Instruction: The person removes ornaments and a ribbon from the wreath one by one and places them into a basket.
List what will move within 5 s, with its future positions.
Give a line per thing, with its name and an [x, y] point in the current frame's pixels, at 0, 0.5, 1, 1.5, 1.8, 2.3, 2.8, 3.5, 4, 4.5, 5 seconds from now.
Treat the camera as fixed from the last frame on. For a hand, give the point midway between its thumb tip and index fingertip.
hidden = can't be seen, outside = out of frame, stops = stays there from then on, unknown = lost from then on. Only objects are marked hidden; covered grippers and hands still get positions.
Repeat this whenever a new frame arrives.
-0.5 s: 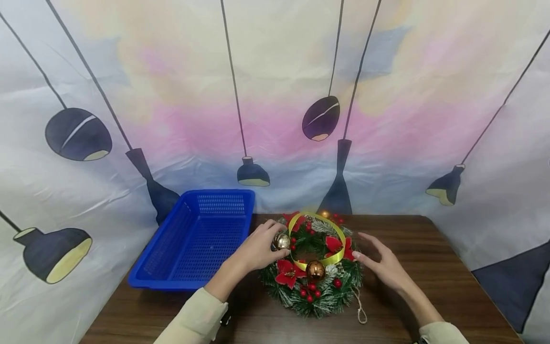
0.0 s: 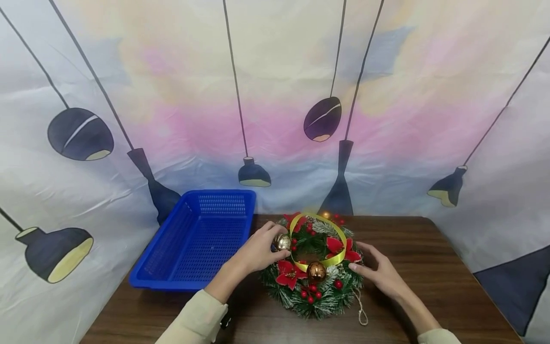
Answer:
shiny silver ball ornament: [283, 243] [283, 243] [282, 242] [279, 236] [278, 235] [277, 237] [277, 237] [279, 233] [269, 224] [240, 222] [225, 235]
left hand: [282, 244] [282, 244] [281, 243] [277, 238] [276, 237] [276, 237] [276, 238] [276, 233] [265, 224] [235, 221] [220, 234]

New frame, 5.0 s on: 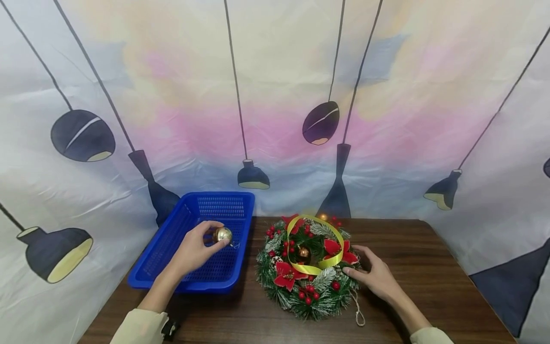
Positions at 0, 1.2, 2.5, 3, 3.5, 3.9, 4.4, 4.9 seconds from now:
shiny silver ball ornament: [223, 236] [227, 257] [172, 275] stops
left hand: [219, 235] [222, 244] [306, 236] [309, 245] [307, 251] [304, 252] [302, 255] [303, 249]

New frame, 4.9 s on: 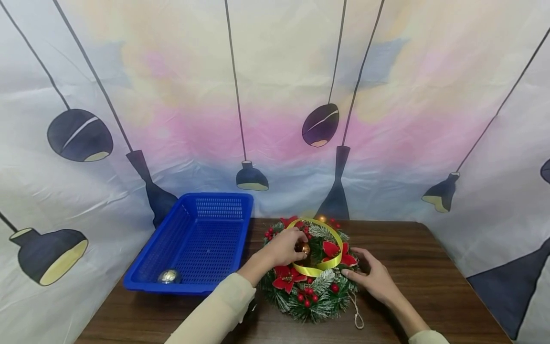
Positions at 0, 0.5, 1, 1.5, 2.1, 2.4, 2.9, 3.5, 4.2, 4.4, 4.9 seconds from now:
shiny bronze ball ornament: [303, 249] [298, 229] [257, 218] [232, 226] [229, 241] [219, 265] stops
left hand: [301, 251] [292, 230] [253, 220] [225, 226] [224, 243] [226, 243] [258, 224] [300, 214] [318, 213] [318, 214] [319, 219]

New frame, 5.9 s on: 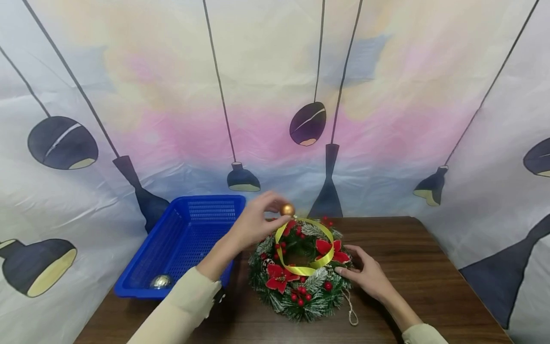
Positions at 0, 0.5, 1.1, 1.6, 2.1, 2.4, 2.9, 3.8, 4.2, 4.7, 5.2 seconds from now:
small orange-gold ball ornament: [288, 210] [235, 218] [215, 238] [214, 246] [215, 250] [215, 253] [199, 247] stops
left hand: [285, 213] [230, 219] [209, 239] [209, 248] [209, 252] [210, 252] [239, 247] [304, 265] [310, 268] stops

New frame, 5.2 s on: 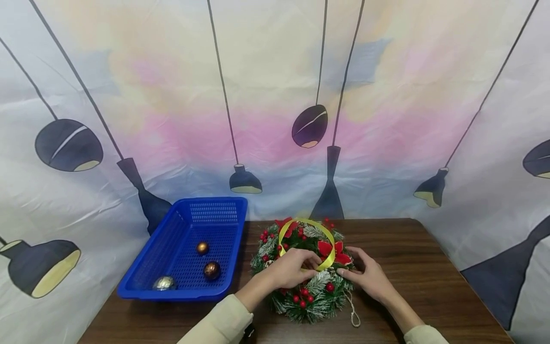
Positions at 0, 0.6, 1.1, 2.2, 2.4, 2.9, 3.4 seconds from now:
yellow satin ribbon: [307, 245] [302, 240] [293, 228] [216, 215] [203, 221] [209, 245] [212, 261]
left hand: [314, 271] [307, 260] [280, 235] [206, 195] [199, 202] [206, 235] [206, 245]

